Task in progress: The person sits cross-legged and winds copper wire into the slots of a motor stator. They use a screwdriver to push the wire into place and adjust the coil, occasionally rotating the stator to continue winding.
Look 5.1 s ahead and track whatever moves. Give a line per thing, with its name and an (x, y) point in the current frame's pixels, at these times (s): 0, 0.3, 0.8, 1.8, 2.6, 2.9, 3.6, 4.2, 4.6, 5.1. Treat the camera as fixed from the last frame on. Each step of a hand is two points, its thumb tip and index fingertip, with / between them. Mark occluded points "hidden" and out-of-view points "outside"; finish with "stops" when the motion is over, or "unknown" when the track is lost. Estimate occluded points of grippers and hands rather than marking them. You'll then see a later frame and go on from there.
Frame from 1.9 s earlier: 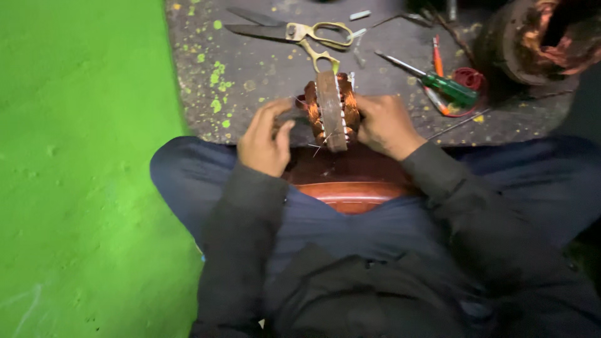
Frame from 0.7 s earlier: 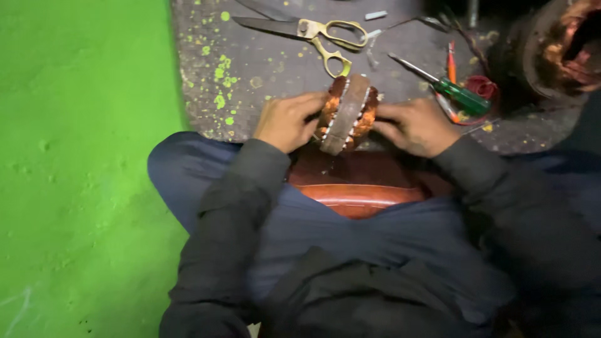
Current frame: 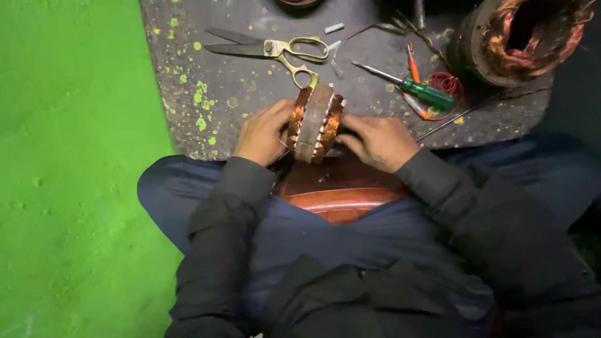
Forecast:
small copper-wound motor stator: (316, 122) (336, 113) (349, 109) (335, 102) (320, 111) (315, 108) (311, 124) (312, 126) (310, 121) (310, 121)
left hand: (288, 128)/(298, 107) (322, 163)/(309, 120) (316, 141)/(316, 122) (289, 107)/(300, 76) (299, 116)/(301, 111) (288, 124)/(280, 107) (311, 160)/(299, 120) (317, 155)/(308, 116) (287, 138)/(297, 114) (291, 126)/(296, 111)
right hand: (339, 140)/(341, 121) (347, 160)/(351, 126) (368, 132)/(358, 112) (366, 133)/(353, 109) (346, 148)/(341, 124) (340, 149)/(348, 129) (340, 149)/(338, 113) (336, 151)/(339, 119) (342, 137)/(332, 119) (338, 128)/(338, 117)

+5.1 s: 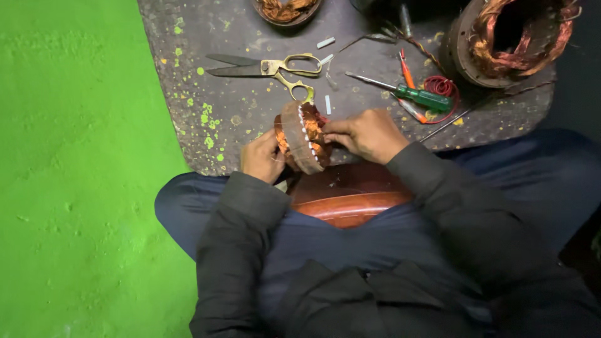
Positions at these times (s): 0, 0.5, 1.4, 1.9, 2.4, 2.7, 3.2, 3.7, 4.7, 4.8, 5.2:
left hand: (285, 143)/(288, 129) (296, 151)/(295, 135) (294, 146)/(294, 129) (280, 130)/(283, 119) (280, 141)/(282, 136) (279, 132)/(281, 128) (280, 137)/(281, 130) (290, 139)/(288, 128) (310, 179)/(298, 148) (308, 183)/(295, 149) (305, 179)/(290, 146)
right hand: (328, 142)/(328, 132) (327, 142)/(322, 138) (328, 156)/(325, 144) (330, 160)/(313, 149) (328, 162)/(301, 145) (326, 163)/(304, 145) (333, 156)/(315, 136) (328, 151)/(315, 134) (321, 149)/(319, 140) (321, 150)/(320, 141) (325, 152)/(325, 141)

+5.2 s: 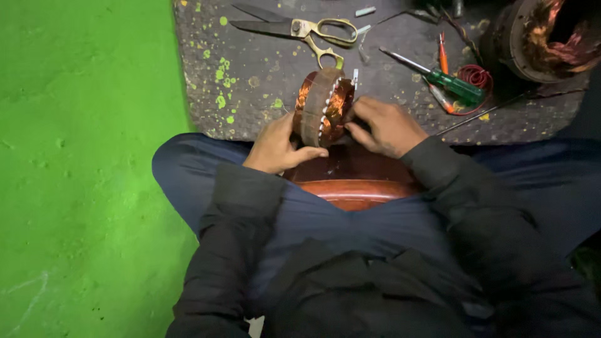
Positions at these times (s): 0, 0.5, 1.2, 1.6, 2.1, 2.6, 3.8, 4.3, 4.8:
left hand: (326, 154)/(312, 116) (323, 152)/(313, 113) (327, 154)/(306, 108) (326, 153)/(311, 115) (329, 154)/(310, 115) (329, 153)/(313, 114) (327, 154)/(304, 110) (326, 150)/(299, 109) (329, 149)/(299, 110)
right hand: (349, 127)/(352, 116) (339, 123)/(347, 116) (345, 127)/(349, 114) (342, 128)/(336, 117) (345, 127)/(348, 119) (344, 127)/(348, 113) (348, 125)/(347, 114) (353, 119)/(359, 110) (340, 114)/(337, 107)

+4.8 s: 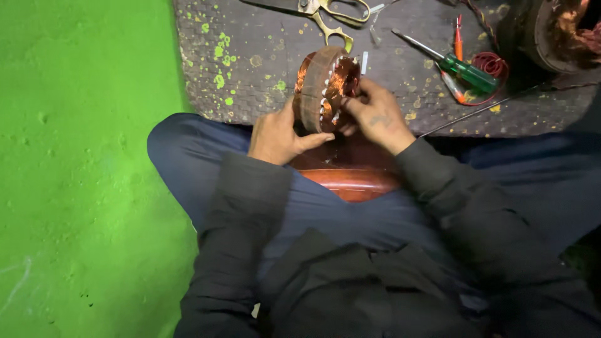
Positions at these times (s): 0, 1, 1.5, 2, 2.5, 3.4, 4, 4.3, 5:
small copper-wound motor stator: (326, 90) (334, 87) (328, 81) (333, 93) (338, 91) (337, 86) stops
left hand: (331, 137)/(301, 93) (334, 132)/(298, 89) (331, 130)/(306, 69) (331, 143)/(312, 85) (307, 130)/(313, 89) (313, 92)/(321, 83) (317, 80)/(324, 76) (312, 94)/(327, 72) (315, 75)/(324, 73)
right hand: (345, 99)/(342, 92) (350, 103)/(348, 83) (362, 105)/(367, 80) (344, 125)/(359, 120) (358, 116)/(365, 106) (367, 122)/(364, 103) (364, 131)/(357, 117) (364, 135)/(356, 117) (360, 128)/(355, 117)

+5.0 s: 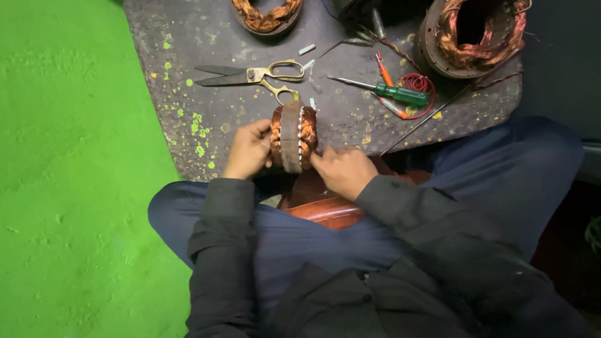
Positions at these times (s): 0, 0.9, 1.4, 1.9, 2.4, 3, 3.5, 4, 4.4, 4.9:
small copper-wound motor stator: (294, 137) (293, 137) (294, 138) (296, 137) (291, 141) (282, 144) (283, 142) (281, 144) stops
left hand: (275, 133)/(283, 130) (279, 140)/(284, 125) (277, 143)/(285, 128) (290, 182)/(280, 149) (299, 181)/(280, 153) (294, 182)/(277, 148) (292, 183)/(281, 152) (288, 183)/(273, 151) (289, 183)/(275, 151) (294, 185)/(274, 151)
right hand: (322, 167)/(316, 159) (323, 170)/(319, 159) (324, 160)/(318, 144) (322, 161)/(318, 150) (318, 156)/(320, 146) (302, 151)/(305, 143) (305, 160)/(300, 150) (307, 157)/(307, 148) (298, 153)/(303, 146) (302, 157)/(301, 147)

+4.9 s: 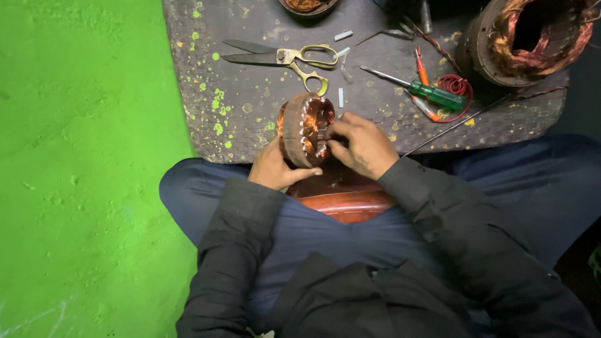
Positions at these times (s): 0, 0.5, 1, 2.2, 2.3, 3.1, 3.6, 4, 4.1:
left hand: (319, 174)/(302, 135) (322, 176)/(311, 139) (322, 173)/(300, 124) (323, 175)/(302, 126) (324, 176)/(303, 121) (321, 177)/(303, 135) (314, 178)/(305, 137) (314, 174)/(300, 151) (313, 173)/(300, 152)
right hand: (332, 145)/(332, 134) (339, 145)/(344, 132) (332, 142)/(336, 132) (332, 147)/(331, 135) (334, 146)/(335, 132) (342, 149)/(334, 143) (348, 146)/(341, 139) (337, 145)/(337, 137) (337, 145)/(337, 137)

